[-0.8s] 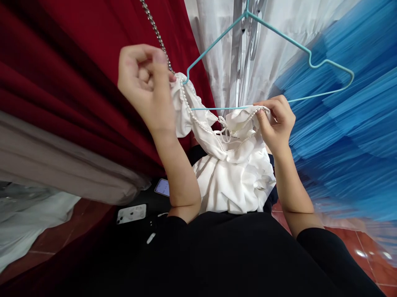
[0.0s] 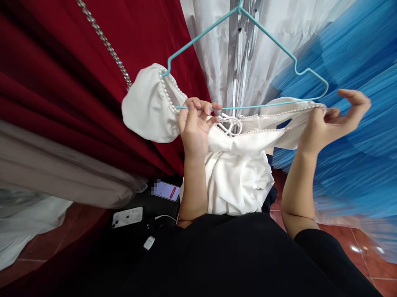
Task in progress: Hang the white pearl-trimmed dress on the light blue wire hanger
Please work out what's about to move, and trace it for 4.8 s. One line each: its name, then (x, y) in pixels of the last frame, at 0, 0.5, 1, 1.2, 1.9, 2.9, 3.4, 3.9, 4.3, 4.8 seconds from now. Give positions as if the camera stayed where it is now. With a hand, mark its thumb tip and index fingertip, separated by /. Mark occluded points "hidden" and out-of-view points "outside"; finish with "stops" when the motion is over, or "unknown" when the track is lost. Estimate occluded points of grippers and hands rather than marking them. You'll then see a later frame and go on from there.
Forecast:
light blue wire hanger: (239, 68) (235, 68) (240, 69) (238, 69) (239, 68) (233, 67) (228, 68) (232, 68) (238, 68) (251, 67)
left hand: (196, 100)/(199, 109) (195, 98)/(200, 109) (202, 106)/(209, 108) (189, 106)/(198, 113) (141, 75)/(145, 62) (187, 105)/(193, 107) (181, 104)/(187, 109) (183, 104)/(189, 109) (191, 104)/(198, 109) (164, 114)/(158, 106)
right hand: (321, 106)/(335, 95) (299, 66)/(301, 54) (242, 111)/(236, 109) (240, 110)/(232, 107) (242, 114)/(233, 107) (271, 96)/(280, 74) (313, 78)/(304, 74) (301, 104)/(307, 112) (257, 116)/(245, 102) (254, 110)/(247, 104)

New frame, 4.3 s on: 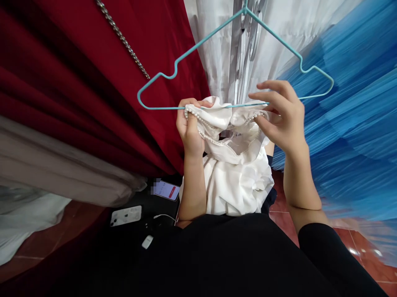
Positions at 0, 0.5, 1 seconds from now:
light blue wire hanger: (241, 68) (254, 67) (251, 69)
left hand: (193, 104)/(199, 109) (165, 112)/(159, 105) (173, 71)/(167, 55)

